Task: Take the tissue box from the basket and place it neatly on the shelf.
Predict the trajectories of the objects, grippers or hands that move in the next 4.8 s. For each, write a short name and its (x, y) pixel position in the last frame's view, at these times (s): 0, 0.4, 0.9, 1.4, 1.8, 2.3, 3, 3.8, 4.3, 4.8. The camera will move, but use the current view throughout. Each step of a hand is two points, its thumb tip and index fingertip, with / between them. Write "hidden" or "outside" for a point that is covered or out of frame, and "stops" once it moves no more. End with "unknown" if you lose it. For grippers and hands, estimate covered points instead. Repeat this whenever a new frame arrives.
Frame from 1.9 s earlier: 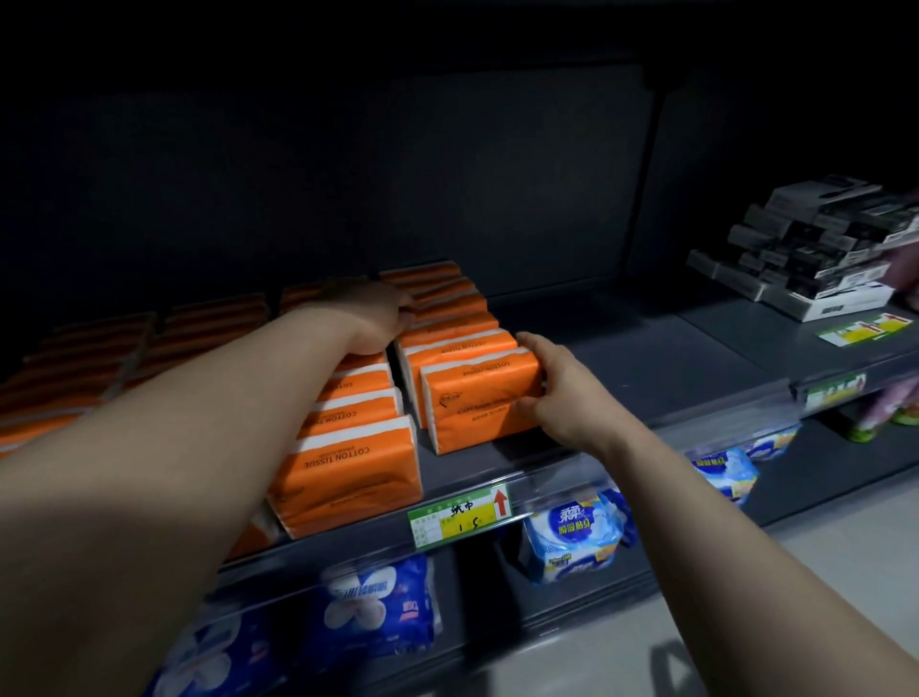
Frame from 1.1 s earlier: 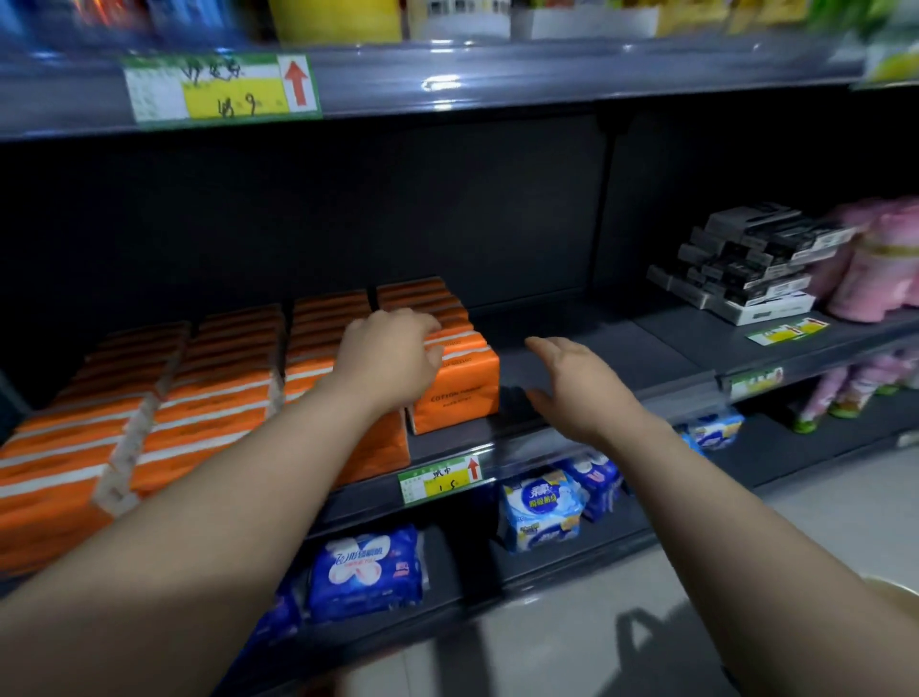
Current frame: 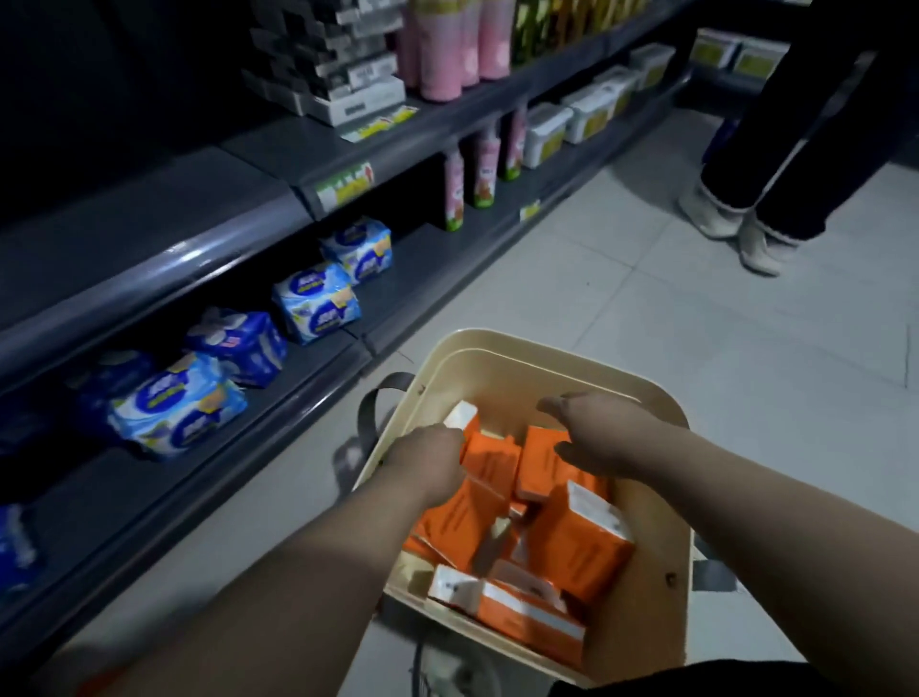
orange tissue pack: (462, 520) (462, 520) (478, 474) (422, 444) (227, 399) outside outside hidden hidden hidden
orange tissue pack: (572, 539) (572, 539) (565, 534) (547, 518) (398, 370) outside outside outside outside outside
left hand: (460, 465)/(458, 446) (453, 502)/(469, 474) (464, 476)/(466, 434) (424, 434)/(408, 399) (248, 344)/(239, 320) outside outside outside outside outside
right hand: (559, 434)/(536, 395) (584, 457)/(564, 438) (574, 512)/(550, 482) (556, 486)/(556, 479) (412, 334)/(435, 317) (24, 226)/(104, 144) outside/(56, 151) outside outside outside

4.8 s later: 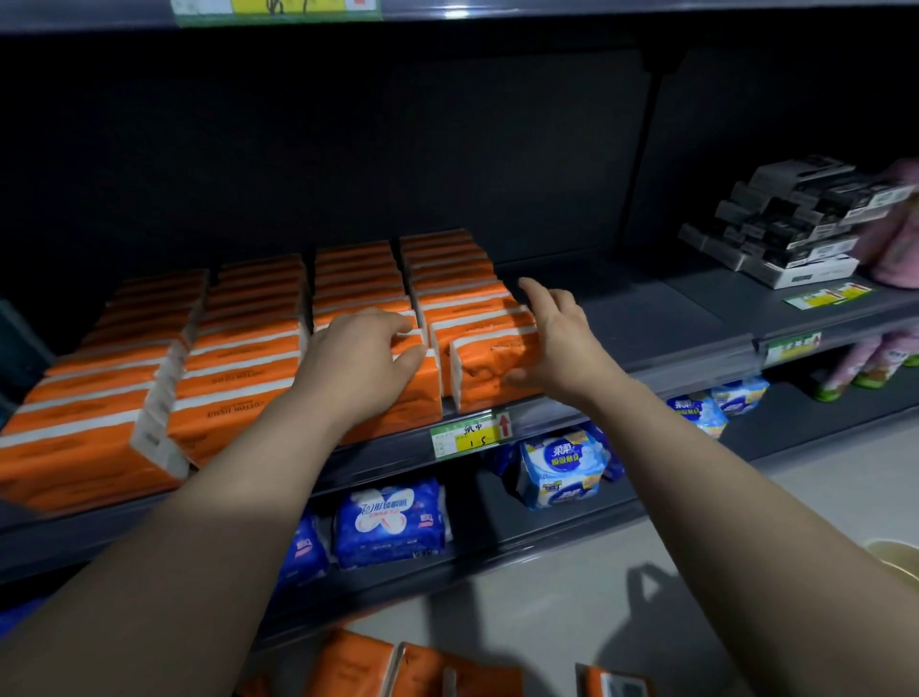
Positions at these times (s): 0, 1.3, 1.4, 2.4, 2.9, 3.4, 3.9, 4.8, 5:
orange tissue pack: outside outside outside outside outside outside outside (635, 270) (572, 235)
orange tissue pack: outside outside outside outside outside outside outside (862, 304) (729, 268)
left hand: (423, 343)/(410, 321) (440, 324)/(446, 324) (440, 324)/(446, 325) (902, 621)/(877, 598) outside outside outside/(885, 601) (623, 266)/(592, 255) (564, 229)/(538, 215)
right hand: (505, 378)/(521, 279) (527, 364)/(527, 331) (526, 367)/(529, 326) outside outside outside outside (816, 312)/(853, 276) (709, 256)/(754, 240)

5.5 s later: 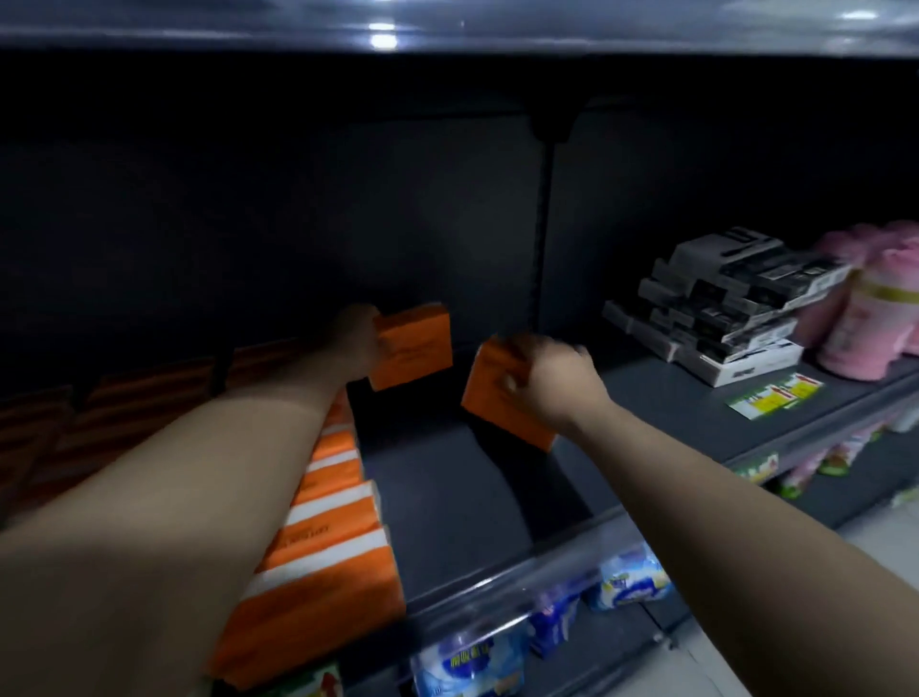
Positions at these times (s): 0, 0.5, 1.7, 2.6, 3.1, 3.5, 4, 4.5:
orange tissue pack: (411, 345) (398, 349) (401, 328) stops
orange tissue pack: (510, 392) (473, 383) (410, 348) stops
left hand: (388, 345)/(374, 321) (363, 343)/(361, 317) (404, 386)/(389, 359) outside outside outside outside outside
right hand: (505, 374)/(501, 333) (513, 372)/(486, 331) (510, 428)/(498, 358) outside outside outside outside outside

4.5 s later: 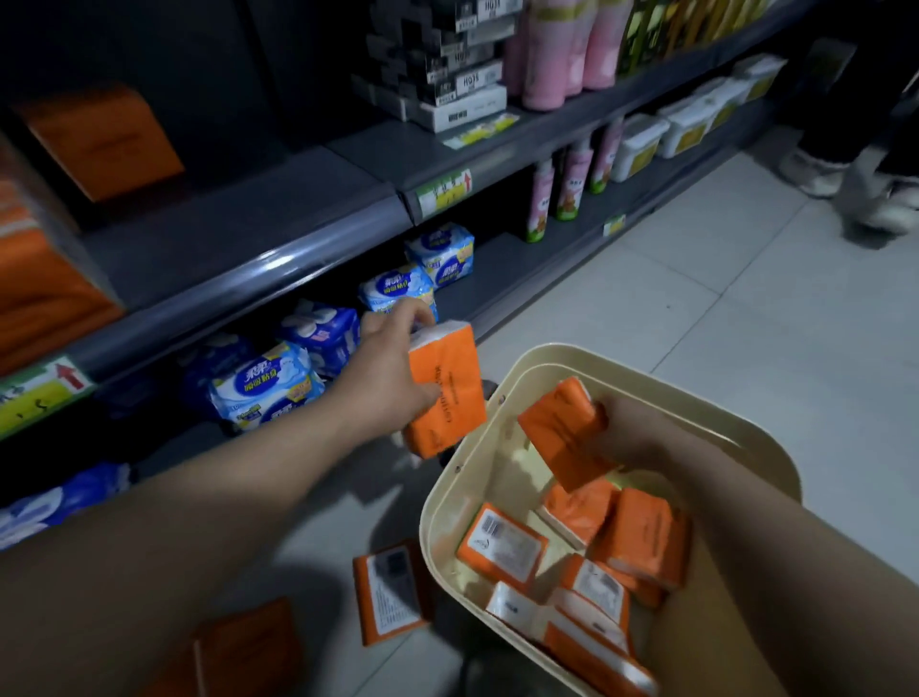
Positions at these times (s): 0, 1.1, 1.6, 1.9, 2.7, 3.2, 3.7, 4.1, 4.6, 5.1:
orange tissue pack: (445, 388) (102, 116) (98, 141) (54, 110) stops
orange tissue pack: (570, 431) (257, 85) (213, 128) (165, 167) (150, 161) stops
orange tissue pack: (577, 510) (577, 510) (577, 510) (577, 510) (577, 510) (577, 510) (577, 510) (577, 510) (591, 501) (564, 452)
left hand: (435, 389)/(433, 327) (92, 132)/(84, 95) (83, 144)/(64, 121) outside/(18, 92) outside (284, 249)/(288, 231) (535, 462)/(527, 437) (562, 494)/(544, 470) (580, 524)/(561, 503) (557, 448)/(538, 441)
right hand: (583, 447)/(582, 427) (279, 94)/(272, 62) (223, 128)/(205, 85) (167, 154)/(149, 120) (152, 142)/(128, 87) (392, 287)/(382, 228) (611, 461)/(614, 430) (629, 484)/(636, 455) (651, 506)/(660, 477) (625, 531)/(655, 506)

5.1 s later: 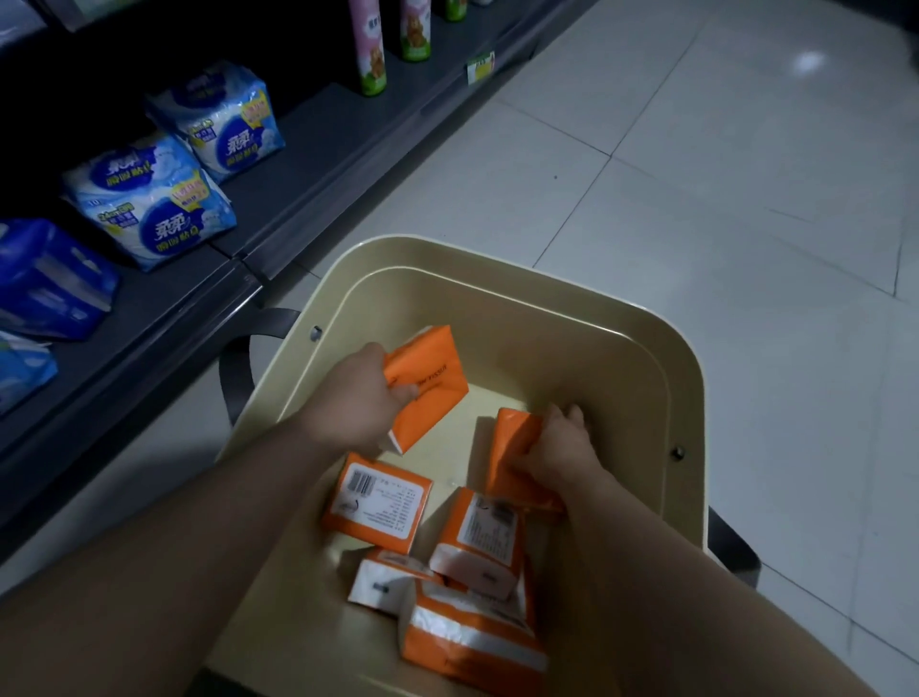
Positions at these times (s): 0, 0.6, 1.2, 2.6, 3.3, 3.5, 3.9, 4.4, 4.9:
orange tissue pack: (425, 385) (349, 297) hidden outside outside stops
orange tissue pack: (520, 457) (490, 412) hidden outside outside outside stops
left hand: (417, 381)/(393, 375) (333, 286)/(295, 272) unknown
right hand: (515, 454)/(548, 416) (479, 394)/(517, 405) outside outside outside unknown

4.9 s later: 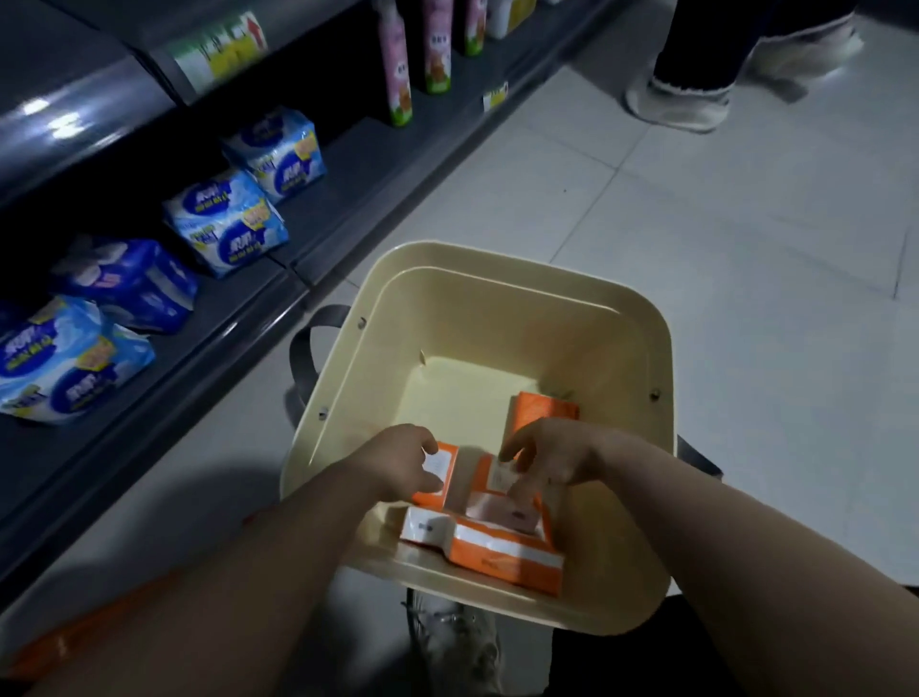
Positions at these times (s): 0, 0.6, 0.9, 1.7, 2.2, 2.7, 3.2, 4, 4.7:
orange tissue pack: (425, 527) (425, 527) (439, 534) (426, 425) (161, 319) outside outside outside outside
orange tissue pack: (505, 556) (500, 520) (543, 451) (511, 383) (276, 291) outside outside outside outside
left hand: (438, 484)/(432, 445) (425, 473)/(419, 439) (425, 521)/(436, 469) (407, 394)/(417, 366) (47, 183)/(75, 227) outside outside outside outside
right hand: (508, 504)/(499, 454) (506, 525)/(489, 483) (545, 439)/(544, 422) (517, 375)/(534, 353) (321, 261)/(304, 194) outside outside outside outside

